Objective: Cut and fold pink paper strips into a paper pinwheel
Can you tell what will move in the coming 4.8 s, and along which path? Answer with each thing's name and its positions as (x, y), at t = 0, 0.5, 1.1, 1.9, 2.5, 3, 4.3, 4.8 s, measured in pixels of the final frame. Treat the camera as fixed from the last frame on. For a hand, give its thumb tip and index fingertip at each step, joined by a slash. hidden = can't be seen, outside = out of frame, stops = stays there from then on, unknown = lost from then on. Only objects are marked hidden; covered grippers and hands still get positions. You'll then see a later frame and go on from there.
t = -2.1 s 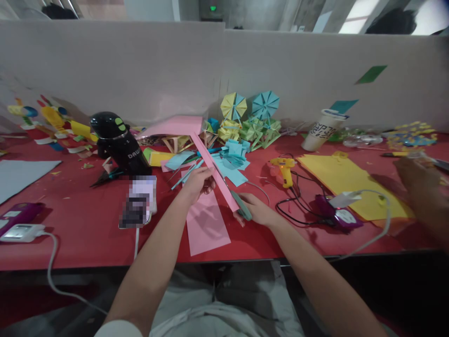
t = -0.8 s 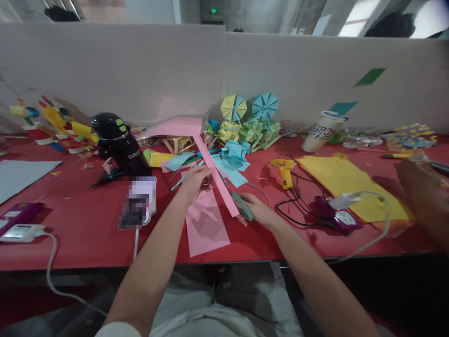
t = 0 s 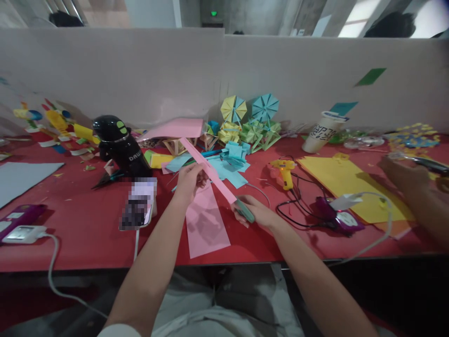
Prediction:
narrow pink paper strip: (208, 170) (211, 172) (222, 181) stops
left hand: (206, 164)/(203, 172) (210, 167)/(206, 175) (224, 176)/(217, 183) (225, 177)/(216, 184) (214, 169)/(210, 177) stops

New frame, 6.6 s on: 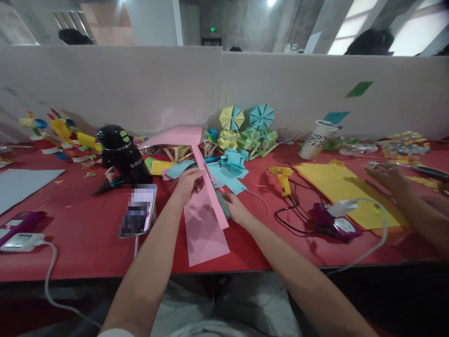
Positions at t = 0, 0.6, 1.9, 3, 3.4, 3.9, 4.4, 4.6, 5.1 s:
narrow pink paper strip: (210, 186) (214, 191) (212, 196) (212, 197) (214, 199) (213, 199) (215, 201) (212, 202) (209, 200)

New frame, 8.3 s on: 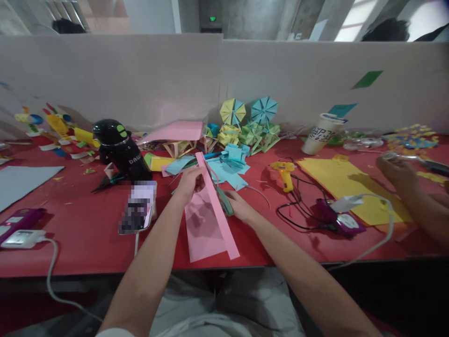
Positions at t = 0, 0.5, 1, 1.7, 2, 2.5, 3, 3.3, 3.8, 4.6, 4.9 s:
narrow pink paper strip: (216, 204) (221, 206) (215, 213) (210, 211) (226, 210) (221, 211) (219, 210) (220, 210) (223, 214) stops
left hand: (206, 169)/(203, 176) (208, 171)/(204, 179) (212, 173)/(206, 183) (210, 170)/(205, 181) (213, 172)/(209, 182) (210, 173)/(205, 183) (211, 172)/(206, 182) (211, 172)/(207, 182) (214, 175)/(208, 185) stops

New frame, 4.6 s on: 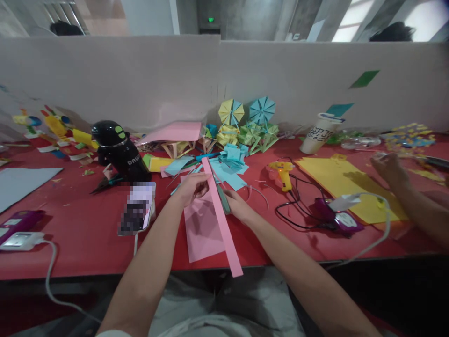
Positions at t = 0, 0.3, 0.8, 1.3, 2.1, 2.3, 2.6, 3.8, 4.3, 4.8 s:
narrow pink paper strip: (220, 214) (221, 214) (222, 209) (222, 202) (235, 156) (223, 151) (234, 172) stops
green-handled scissors: (222, 195) (223, 195) (237, 182) (241, 184) (246, 186) stops
wide pink paper sheet: (204, 223) (204, 223) (204, 223) (204, 223) (204, 223) (204, 223) (204, 223) (199, 219) (199, 212) (209, 209)
thin curled pink paper offcut: (265, 197) (265, 197) (265, 197) (265, 197) (265, 197) (265, 197) (238, 220) (257, 148) (262, 160) (262, 160)
left hand: (213, 175)/(207, 185) (213, 176)/(207, 186) (214, 176)/(209, 184) (217, 172)/(211, 179) (213, 178)/(213, 180) (209, 186)/(213, 180) (210, 192)/(209, 173) (212, 194)/(210, 180) (210, 181)/(210, 182) (208, 174)/(203, 182)
right hand: (212, 192)/(210, 199) (212, 191)/(210, 199) (229, 178)/(235, 187) (238, 172)/(237, 178) (241, 160)/(239, 164) (234, 155)/(230, 157) (218, 205)/(220, 200) (256, 142)/(257, 144) (219, 188)/(221, 184) (222, 191)/(222, 186)

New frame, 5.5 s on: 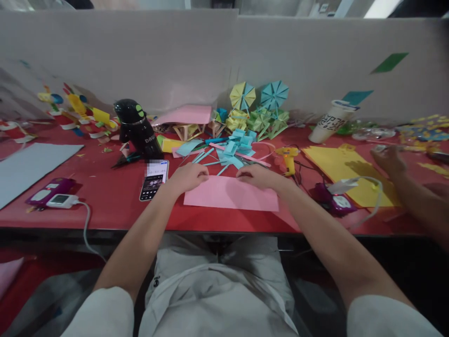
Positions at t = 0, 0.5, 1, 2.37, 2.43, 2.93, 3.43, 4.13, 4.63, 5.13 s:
wide pink paper sheet: (231, 193) (230, 194) (229, 194) (228, 194) (229, 194) (229, 195) (229, 198) (232, 218) (235, 221) (236, 221)
left hand: (206, 177)/(207, 179) (215, 186)/(225, 179) (215, 185)/(220, 186) (200, 193)/(217, 188) (200, 193)/(216, 187) (208, 192)/(214, 191) (222, 193)/(219, 193) (231, 174)/(227, 172) stops
right hand: (239, 178)/(236, 182) (240, 183)/(238, 183) (240, 185)/(234, 182) (258, 192)/(244, 185) (259, 192)/(246, 184) (252, 182)/(256, 183) (246, 167)/(245, 159) (230, 175)/(232, 171) (227, 171)/(228, 172) (226, 172)/(228, 172)

